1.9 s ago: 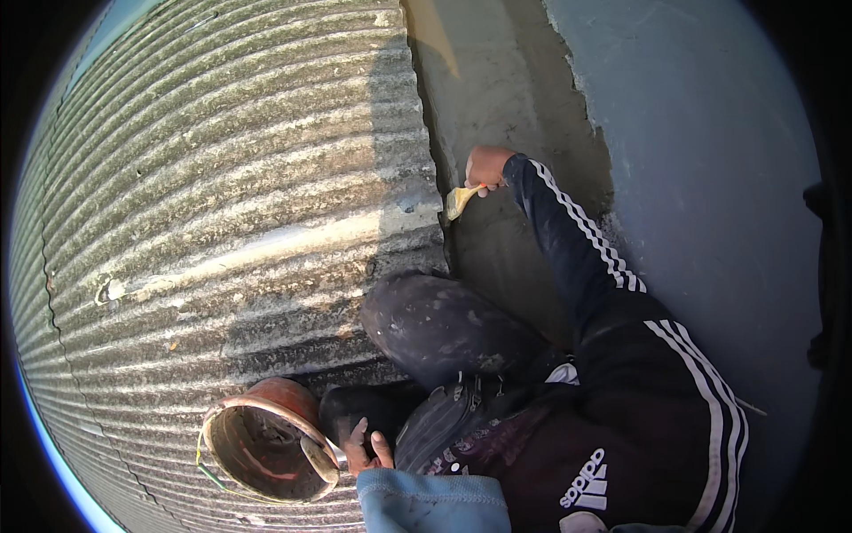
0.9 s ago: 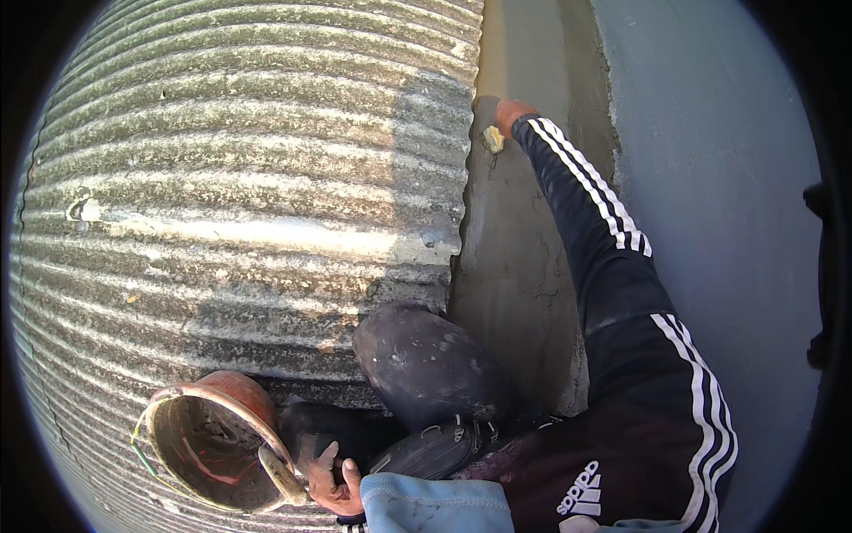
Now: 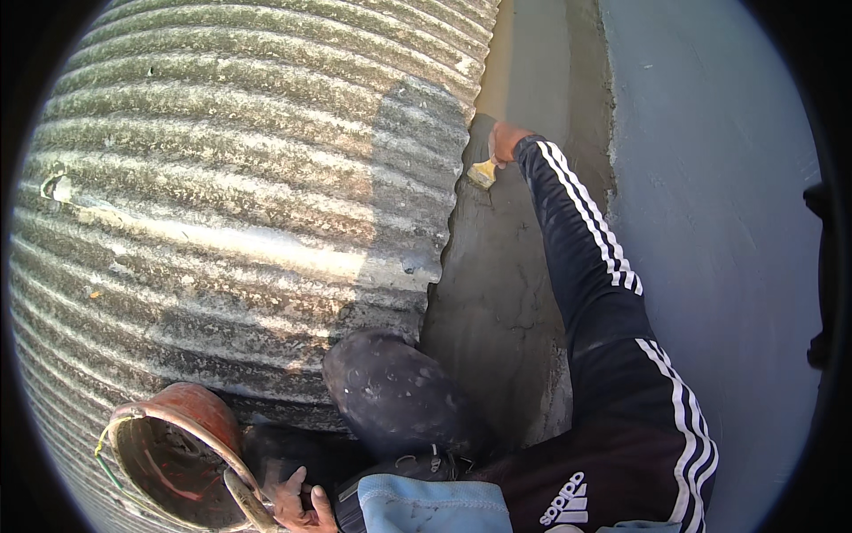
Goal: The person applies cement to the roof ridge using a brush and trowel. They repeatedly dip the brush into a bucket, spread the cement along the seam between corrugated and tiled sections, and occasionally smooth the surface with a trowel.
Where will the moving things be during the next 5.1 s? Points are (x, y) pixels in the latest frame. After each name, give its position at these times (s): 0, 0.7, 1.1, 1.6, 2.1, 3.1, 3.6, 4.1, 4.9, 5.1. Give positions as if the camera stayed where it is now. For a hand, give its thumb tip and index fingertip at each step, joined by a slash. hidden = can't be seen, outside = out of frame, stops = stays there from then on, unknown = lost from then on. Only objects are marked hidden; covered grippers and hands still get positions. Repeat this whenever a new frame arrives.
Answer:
yellow-handled paintbrush: (485, 171) (483, 147) (496, 144) (477, 254) (467, 280) (480, 214) (492, 239) outside (413, 527) (422, 527)
left hand: (320, 485)/(302, 471) (316, 484)/(296, 468) (315, 482)/(297, 467) (317, 488)/(294, 468) (318, 492)/(298, 476) (314, 493)/(294, 481) (314, 500)/(300, 490) outside outside outside
right hand: (501, 157)/(499, 160) (498, 141)/(495, 140) (508, 126)/(508, 125) (491, 242)/(492, 241) (484, 270)/(483, 268) (490, 219)/(493, 215) (512, 222)/(508, 205) outside (300, 475)/(261, 451) (292, 477)/(254, 455)

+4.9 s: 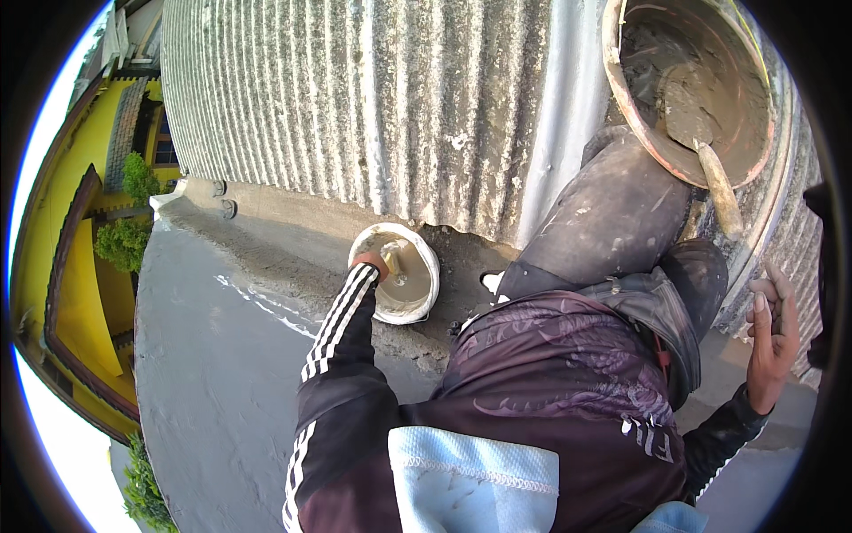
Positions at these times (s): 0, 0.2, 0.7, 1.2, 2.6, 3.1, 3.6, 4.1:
yellow-handled paintbrush: (391, 260) (393, 270) (364, 276) (352, 263) (691, 387) (678, 376) (697, 362) (682, 374)
left hand: (383, 269)/(377, 268) (381, 277)/(373, 276) (348, 281)/(343, 289) (338, 281)/(343, 284) (730, 337)/(738, 327) (679, 269)/(674, 246) (673, 235)/(671, 230) (673, 225)/(673, 230)
right hand: (763, 302)/(771, 267) (767, 299)/(775, 266) (766, 305)/(773, 272) (770, 308)/(777, 276) (701, 396)/(698, 399) (688, 387)/(687, 389) (696, 378)/(695, 376) (687, 382)/(690, 385)

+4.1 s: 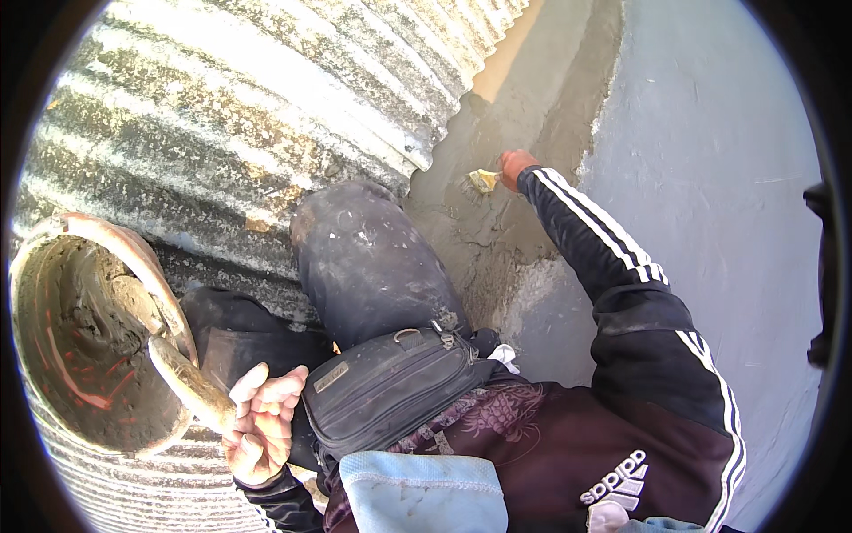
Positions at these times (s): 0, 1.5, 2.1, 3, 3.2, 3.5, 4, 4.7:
yellow-handled paintbrush: (487, 180) (491, 152) (524, 85) (481, 148) (533, 97) (536, 97) (495, 195) (495, 215)
left hand: (248, 445)/(259, 364) (226, 443)/(228, 361) (228, 448)/(227, 361) (231, 448)/(226, 360) (229, 444)/(225, 359) (226, 443)/(226, 357) (214, 438)/(235, 359) (221, 443)/(245, 358)
right hand: (499, 176)/(504, 169) (514, 136)/(508, 137) (540, 80)/(538, 76) (498, 136)/(495, 137) (545, 97)/(545, 97) (549, 101)/(546, 100) (516, 197)/(509, 193) (515, 203)/(513, 198)

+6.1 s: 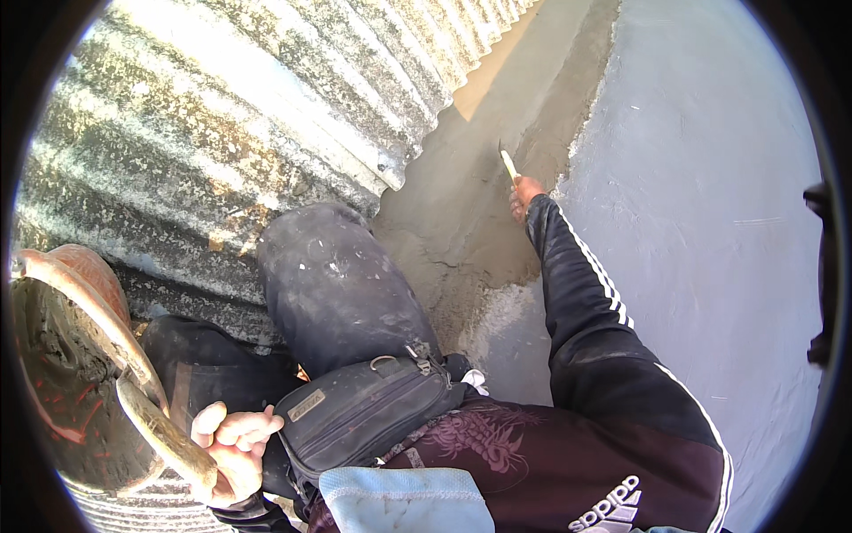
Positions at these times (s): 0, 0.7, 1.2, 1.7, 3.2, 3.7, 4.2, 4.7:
yellow-handled paintbrush: (509, 164) (481, 187) (483, 186) (486, 177) (500, 136) (456, 234) (461, 230) (462, 242)
right hand: (514, 177)/(512, 189) (483, 197)/(478, 210) (489, 196)/(482, 210) (485, 193)/(479, 206) (513, 148)/(510, 143) (481, 231)/(477, 228) (471, 217)/(478, 206) (475, 238)/(473, 236)

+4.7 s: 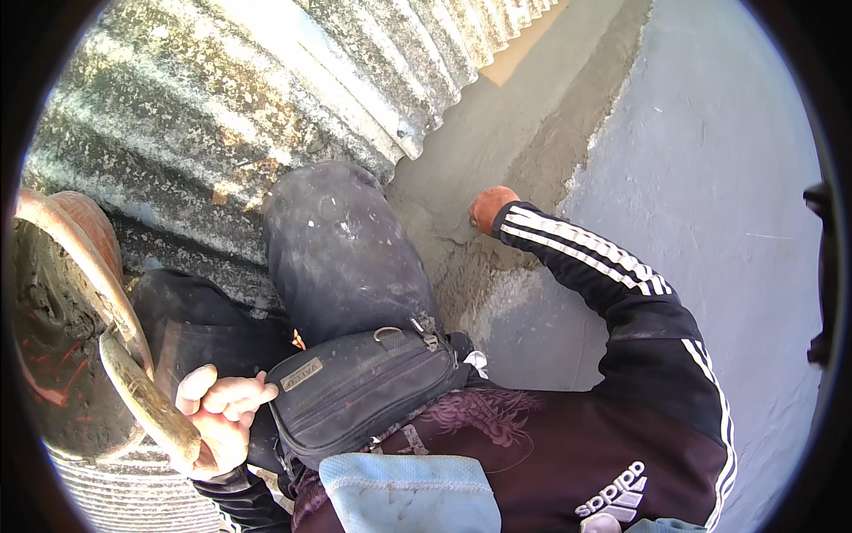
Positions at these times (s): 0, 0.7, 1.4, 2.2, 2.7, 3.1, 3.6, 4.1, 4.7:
yellow-handled paintbrush: (473, 221) (477, 223) (466, 214) (461, 216) (487, 192) (507, 174) (586, 1) outside (286, 451)
left hand: (176, 446)/(205, 360) (176, 437)/(204, 357) (175, 438)/(205, 358) (175, 437)/(203, 358) (172, 436)/(205, 358) (175, 440)/(203, 357) (292, 457)/(277, 382) outside (281, 460)/(284, 466)
right hand: (487, 218)/(484, 216) (492, 217)/(490, 212) (483, 200)/(493, 190) (475, 199)/(485, 186) (495, 177)/(494, 177) (523, 163)/(523, 162) (627, 49)/(605, 58) outside (323, 258)/(234, 139)

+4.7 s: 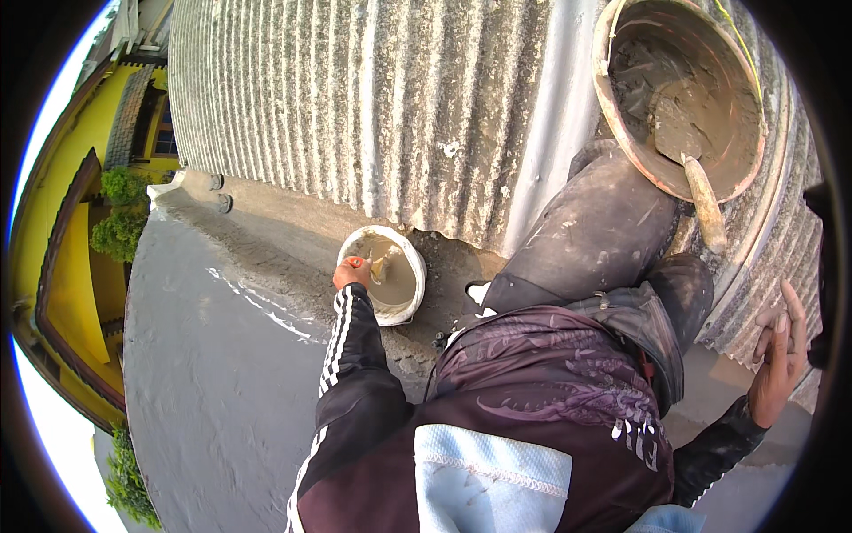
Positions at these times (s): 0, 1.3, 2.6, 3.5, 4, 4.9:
yellow-handled paintbrush: (378, 268) (376, 263) (287, 181) (730, 399) (693, 416) (708, 420)
left hand: (367, 261)/(357, 265) (363, 259)/(360, 266) (258, 202)/(262, 200) (723, 280)/(762, 266) (696, 240)/(744, 214) (697, 239)/(745, 215)
right hand: (784, 318)/(787, 285) (785, 315)/(787, 283) (751, 310)/(749, 284) (726, 390)/(724, 381) (700, 404)/(700, 401) (711, 410)/(711, 404)

